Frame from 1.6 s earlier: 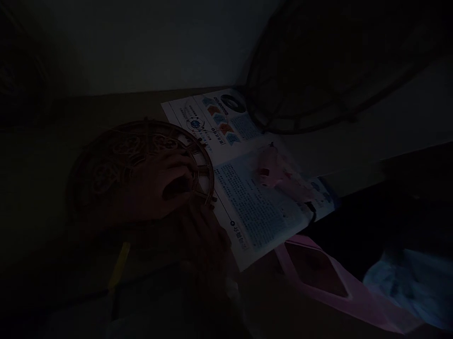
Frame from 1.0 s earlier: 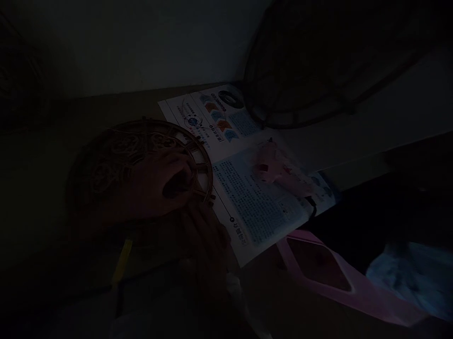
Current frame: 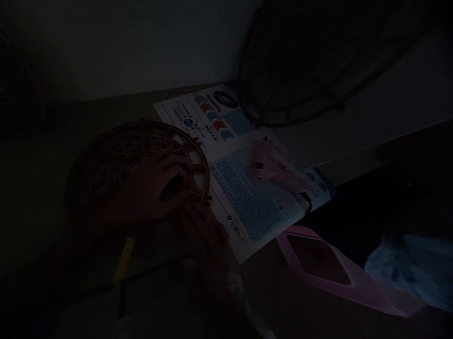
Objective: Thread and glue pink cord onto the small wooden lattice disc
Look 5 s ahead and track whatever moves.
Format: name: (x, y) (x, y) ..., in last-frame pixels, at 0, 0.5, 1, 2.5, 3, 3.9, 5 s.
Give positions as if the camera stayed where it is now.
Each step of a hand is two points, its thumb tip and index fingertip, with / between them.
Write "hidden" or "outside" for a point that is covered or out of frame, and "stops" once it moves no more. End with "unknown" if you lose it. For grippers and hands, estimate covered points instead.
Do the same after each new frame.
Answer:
left hand: (190, 188)/(183, 185) (181, 196)/(187, 186) (182, 197)/(187, 185) (184, 195)/(187, 186) (183, 195)/(188, 186) (182, 196)/(190, 185) (174, 204)/(190, 188)
right hand: (187, 248)/(187, 217) (193, 209)/(184, 190) (198, 209)/(188, 192) (195, 213)/(185, 195) (195, 213)/(187, 194) (193, 219)/(188, 196) (194, 220)/(186, 196)

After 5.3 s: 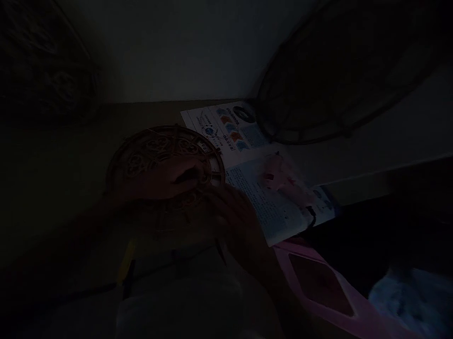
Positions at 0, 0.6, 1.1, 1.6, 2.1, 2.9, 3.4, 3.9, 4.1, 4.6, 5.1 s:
left hand: (200, 180)/(203, 180) (198, 189)/(202, 184) (198, 194)/(202, 181) (200, 196)/(203, 184) (197, 192)/(204, 184) (197, 194)/(205, 185) (196, 195)/(203, 185) (198, 173)/(204, 160) (188, 172)/(192, 151) (185, 194)/(198, 164) (171, 190)/(190, 171)
right hand: (217, 213)/(205, 190) (210, 206)/(203, 191) (207, 209)/(200, 191) (206, 208)/(203, 193) (207, 210)/(203, 193) (209, 209)/(202, 192) (208, 210)/(203, 191) (207, 223)/(202, 196) (196, 237)/(190, 212) (201, 256)/(202, 229) (289, 202)/(286, 181)

